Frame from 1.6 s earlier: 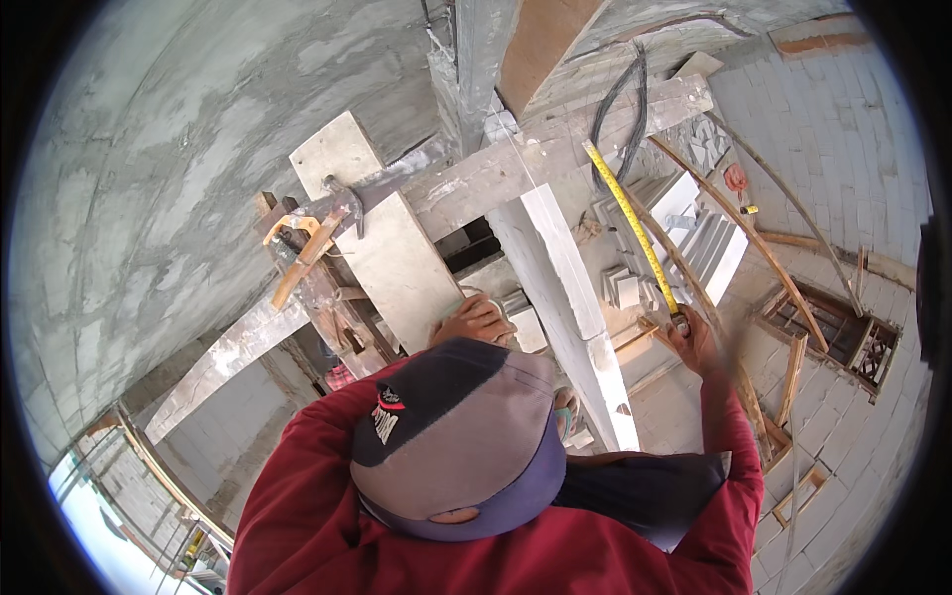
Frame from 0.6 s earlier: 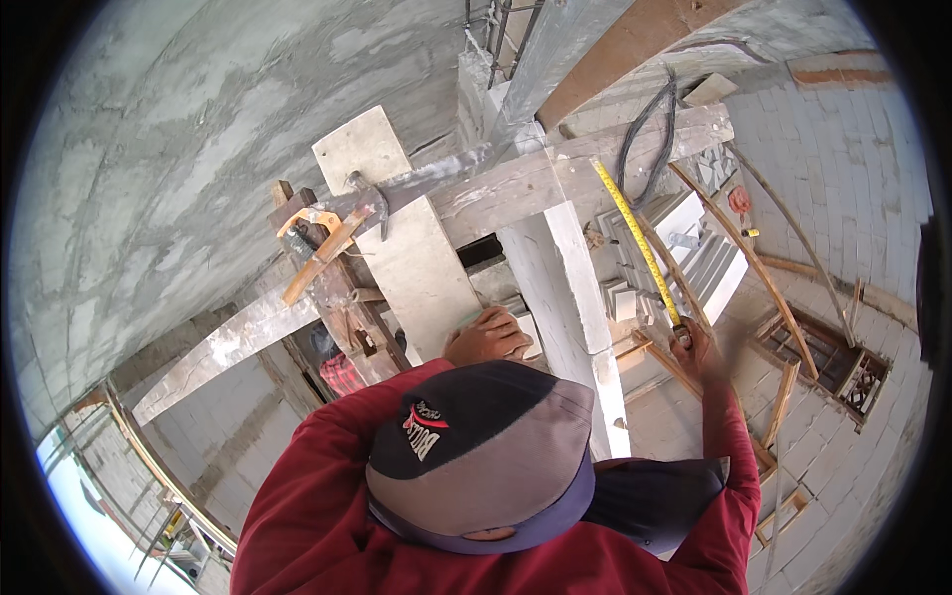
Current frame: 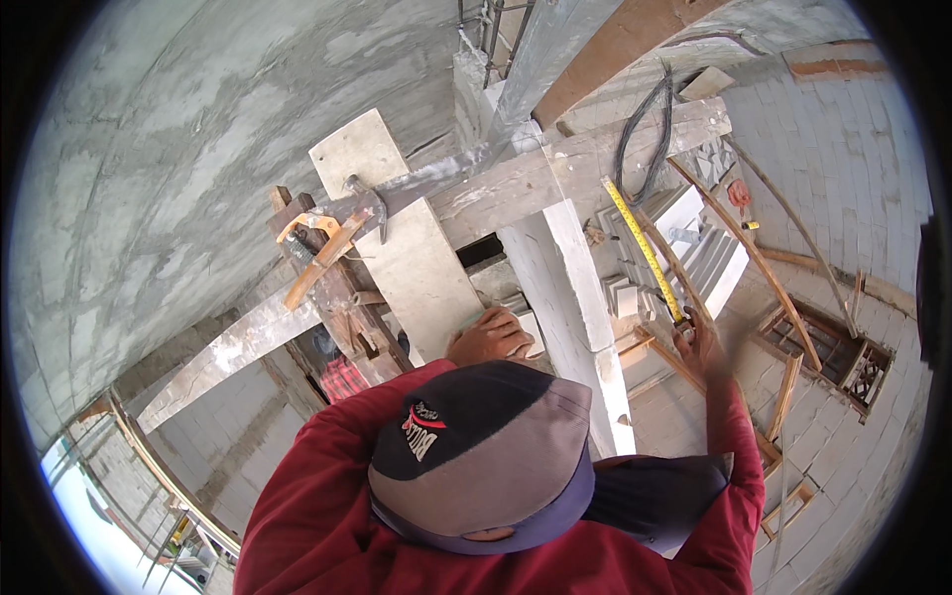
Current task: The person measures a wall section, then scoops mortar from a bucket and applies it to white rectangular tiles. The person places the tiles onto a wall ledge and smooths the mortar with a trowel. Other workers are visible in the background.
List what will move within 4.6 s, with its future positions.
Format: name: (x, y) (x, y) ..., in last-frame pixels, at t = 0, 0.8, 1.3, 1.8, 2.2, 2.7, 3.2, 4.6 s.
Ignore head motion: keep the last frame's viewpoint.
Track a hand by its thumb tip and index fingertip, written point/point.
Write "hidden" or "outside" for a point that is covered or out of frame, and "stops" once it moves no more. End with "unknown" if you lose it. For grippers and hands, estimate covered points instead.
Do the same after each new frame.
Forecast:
tape measure with yellow blade and black strap: (686, 329) (688, 387) (686, 391) (686, 384) (687, 374) (681, 363) (682, 367) (686, 371)
left hand: (523, 348)/(525, 340) (546, 151)/(528, 130) (561, 161)/(520, 123) (540, 172)/(513, 146) (508, 152)/(469, 138) (510, 152)/(474, 150) (502, 148)/(475, 145) (497, 142)/(470, 130)
right hand: (675, 338)/(688, 308) (679, 391)/(690, 367) (679, 393)/(685, 377) (678, 385)/(685, 367) (680, 375)/(683, 359) stops

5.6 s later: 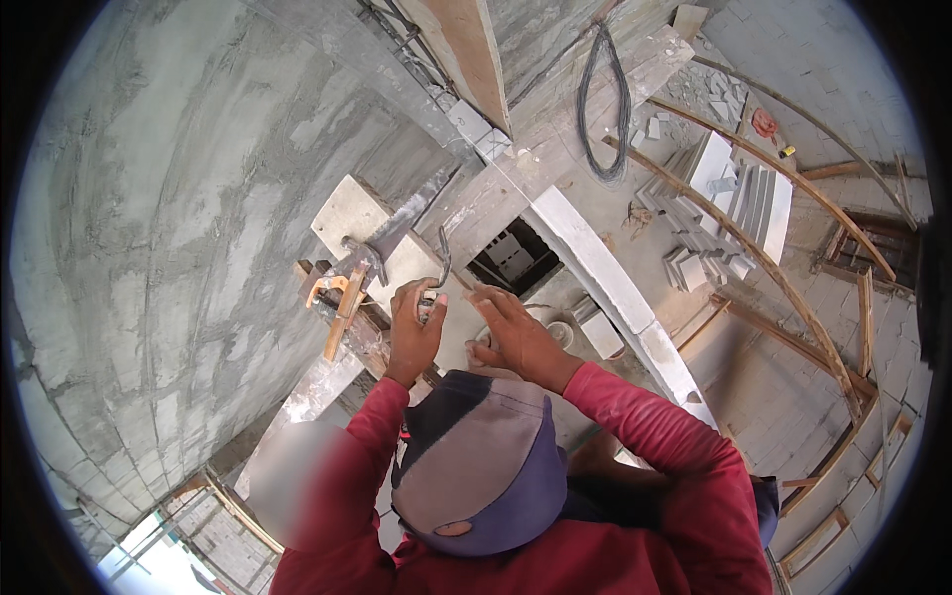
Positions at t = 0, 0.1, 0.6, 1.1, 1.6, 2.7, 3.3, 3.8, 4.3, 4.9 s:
tape measure with yellow blade and black strap: (427, 305) (421, 306) (411, 296) (401, 293) (389, 282) (390, 267) (383, 261) (386, 275) stops
left hand: (444, 300)/(437, 282) (436, 305)/(426, 287) (425, 304)/(414, 283) (409, 312)/(407, 269) (385, 306)/(399, 260) (404, 282)/(420, 238) (393, 280)/(406, 236) (383, 294)/(385, 252) (385, 297)/(383, 254) (381, 294)/(376, 248)
right hand: (474, 345)/(474, 292) (501, 343)/(498, 297) (699, 348)/(699, 327) (757, 314)/(773, 293) (779, 360)/(783, 341) (654, 432)/(676, 420) (584, 461)/(616, 474) (584, 459)/(613, 473) stops

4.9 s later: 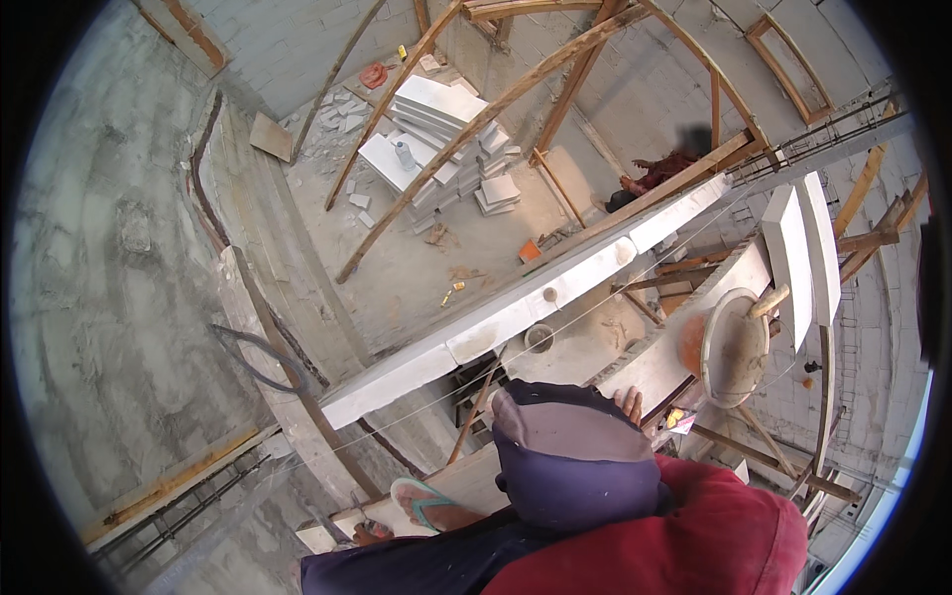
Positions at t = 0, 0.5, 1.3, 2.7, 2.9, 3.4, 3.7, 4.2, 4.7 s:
right hand: (602, 412)/(621, 390) (602, 410)/(622, 386) (603, 411)/(620, 391) (525, 312)/(519, 294) (415, 254)/(412, 230) (398, 176)/(389, 147) (393, 165)/(373, 147) (397, 179)/(373, 156) (570, 298)/(562, 274)

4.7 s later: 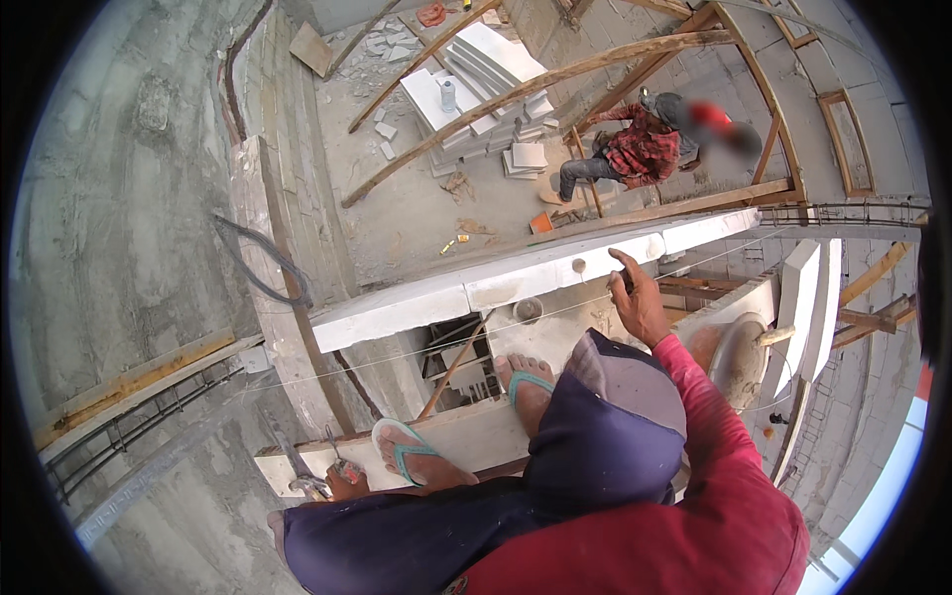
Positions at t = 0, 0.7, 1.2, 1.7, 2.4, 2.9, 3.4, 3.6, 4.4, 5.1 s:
tape measure with yellow blade and black strap: (347, 473) (225, 518) (250, 576) (175, 538) outside outside outside outside outside outside
left hand: (363, 476)/(333, 467) (247, 523)/(230, 501) outside/(263, 565) (213, 567)/(193, 526) outside outside/(472, 591) outside/(488, 587) outside/(488, 587) outside/(499, 592) outside/(484, 589)
right hand: (614, 272)/(610, 247) outside/(682, 528) outside/(607, 590) outside outside/(600, 569) outside/(638, 532) (614, 588)/(641, 524) (616, 585)/(643, 521) (635, 571)/(656, 510) (622, 576)/(646, 514)

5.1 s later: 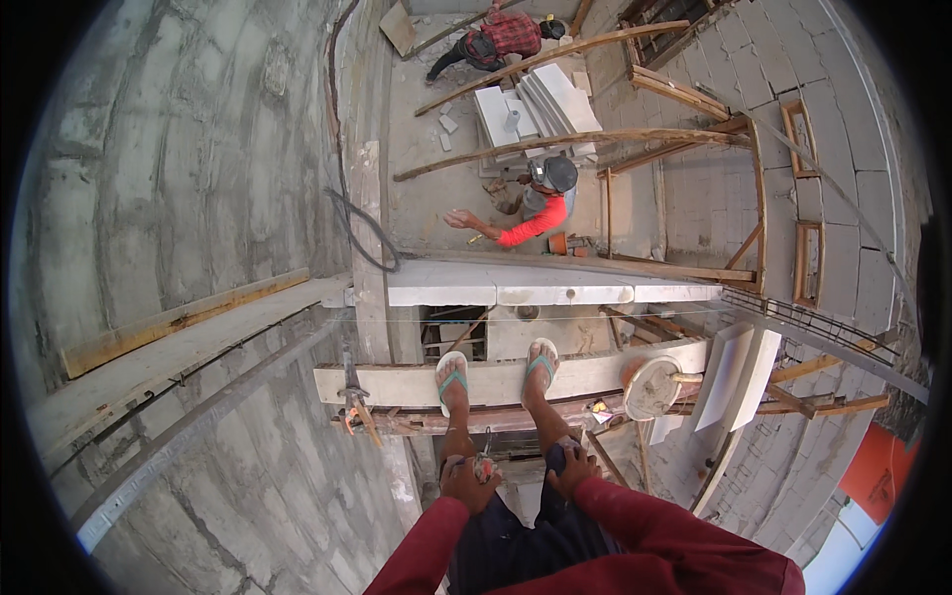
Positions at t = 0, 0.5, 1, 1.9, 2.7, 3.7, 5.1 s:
right hand: (549, 475)/(569, 444) (547, 475)/(568, 446) (547, 476)/(568, 446) (544, 476)/(565, 447) (544, 479)/(565, 450) (544, 479)/(564, 452) (534, 484)/(555, 458)

